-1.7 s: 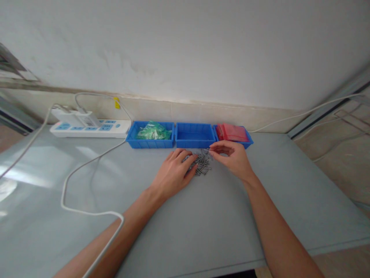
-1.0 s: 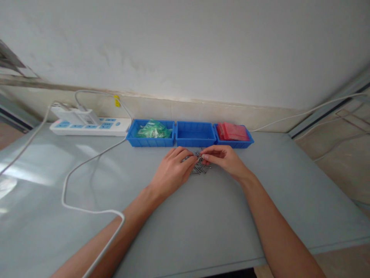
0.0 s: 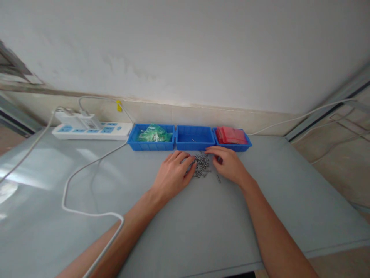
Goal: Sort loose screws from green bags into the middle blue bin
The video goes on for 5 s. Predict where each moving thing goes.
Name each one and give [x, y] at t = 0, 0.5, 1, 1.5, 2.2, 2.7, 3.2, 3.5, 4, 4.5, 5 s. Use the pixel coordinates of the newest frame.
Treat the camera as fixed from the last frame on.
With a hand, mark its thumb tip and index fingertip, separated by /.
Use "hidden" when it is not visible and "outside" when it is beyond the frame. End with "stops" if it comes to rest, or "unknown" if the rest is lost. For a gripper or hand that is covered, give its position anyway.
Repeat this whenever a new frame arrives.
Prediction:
silver screw: [219, 178] [219, 178] [208, 151] hidden hidden hidden hidden hidden hidden hidden hidden
silver screw: hidden hidden hidden hidden hidden [203, 157] [203, 149] hidden hidden hidden hidden
left hand: [195, 164]/[196, 161] [196, 164]/[196, 161] [196, 165]/[196, 161] [197, 166]/[197, 163] [202, 173]/[202, 163] [201, 171]/[202, 162] [196, 166]/[197, 157] stops
right hand: [215, 158]/[204, 155] [215, 157]/[206, 153] [207, 150]/[208, 144] [206, 151]/[205, 139] [228, 173]/[222, 167] [204, 158]/[207, 155] [204, 148]/[207, 149] [210, 145]/[209, 136] [205, 167]/[203, 164] [203, 164]/[203, 162] [205, 155]/[206, 155]

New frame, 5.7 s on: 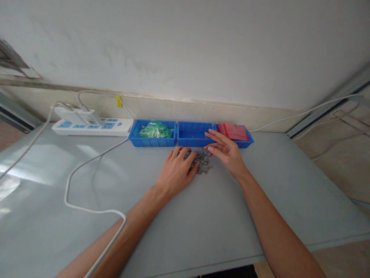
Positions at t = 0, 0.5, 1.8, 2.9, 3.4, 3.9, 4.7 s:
right hand: [209, 149]/[207, 132] [214, 156]/[212, 156] [209, 147]/[207, 144] [208, 154]/[203, 150] [207, 154]/[204, 149] [208, 150]/[205, 148] [207, 151]/[204, 144]

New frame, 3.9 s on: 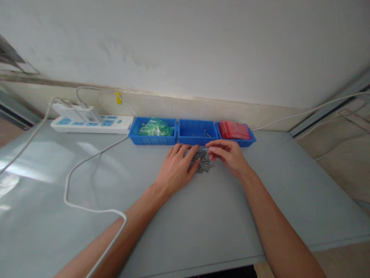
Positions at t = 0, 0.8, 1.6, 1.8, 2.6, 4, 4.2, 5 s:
silver screw: hidden hidden hidden hidden hidden [201, 154] [202, 145] hidden
left hand: [198, 160]/[199, 147] [197, 157]/[197, 151] [197, 161]/[196, 158] [196, 161]/[196, 158] [196, 161]/[195, 158] [198, 157]/[199, 157] [193, 154]/[195, 147] [192, 157]/[191, 155]
right hand: [209, 149]/[206, 146] [208, 150]/[205, 142] [206, 160]/[201, 158] [207, 159]/[201, 158] [207, 157]/[200, 153] [203, 157]/[200, 154] [208, 150]/[204, 144] [206, 160]/[206, 152]

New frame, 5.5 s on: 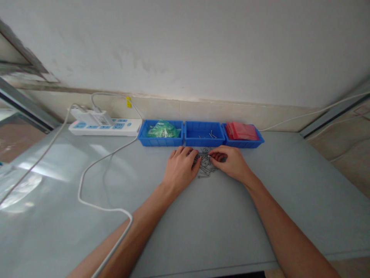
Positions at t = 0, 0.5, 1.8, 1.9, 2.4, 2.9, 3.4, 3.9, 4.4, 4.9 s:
silver screw: hidden hidden hidden hidden hidden [206, 150] [206, 153] [217, 139] hidden hidden
left hand: [199, 159]/[198, 155] [199, 158]/[199, 152] [206, 165]/[201, 161] [204, 167]/[201, 164] [200, 161]/[203, 158] [205, 153]/[205, 144] [205, 151]/[201, 142] [199, 159]/[197, 154] [195, 160]/[199, 158] [197, 160]/[199, 157]
right hand: [211, 159]/[207, 157] [210, 152]/[210, 149] [216, 144]/[215, 137] [217, 144]/[215, 139] [216, 145]/[214, 142] [210, 153]/[207, 148] [209, 156]/[209, 152] [220, 140]/[221, 139] [218, 143]/[218, 141] [217, 154]/[214, 151]

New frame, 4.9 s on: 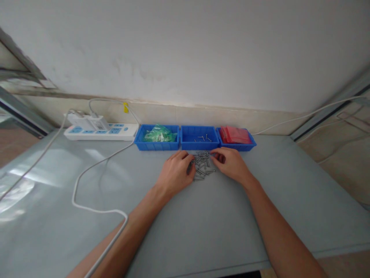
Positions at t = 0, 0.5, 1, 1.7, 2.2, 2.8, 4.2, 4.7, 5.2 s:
left hand: [193, 164]/[195, 161] [192, 163]/[193, 161] [192, 162]/[195, 158] [193, 163]/[196, 160] [192, 161]/[195, 158] [182, 162]/[187, 160] [191, 160]/[194, 157] [191, 161]/[193, 157] [194, 163]/[197, 159]
right hand: [212, 158]/[209, 155] [213, 155]/[211, 158] [213, 149]/[214, 154] [210, 161]/[209, 157] [213, 142]/[216, 141] [225, 161]/[222, 161] [210, 151]/[212, 149] [208, 134]/[205, 127] [216, 157]/[208, 153]

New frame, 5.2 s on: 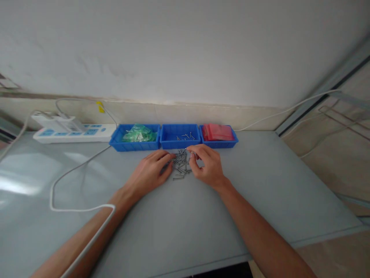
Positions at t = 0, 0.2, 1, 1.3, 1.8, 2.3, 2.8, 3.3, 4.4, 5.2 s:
left hand: [172, 163]/[177, 158] [171, 163]/[175, 158] [170, 163]/[175, 159] [171, 162]/[175, 159] [170, 161]/[174, 158] [173, 163]/[176, 161] [172, 162]/[176, 160] [179, 165]/[181, 160] [170, 148]/[172, 147] [174, 159]/[175, 158]
right hand: [193, 156]/[184, 152] [194, 155]/[185, 152] [195, 155]/[188, 152] [195, 155]/[188, 153] [192, 161]/[188, 159] [191, 159]/[187, 153] [191, 156]/[188, 148] [184, 156]/[187, 150] [197, 155]/[191, 153] [195, 148]/[192, 147]

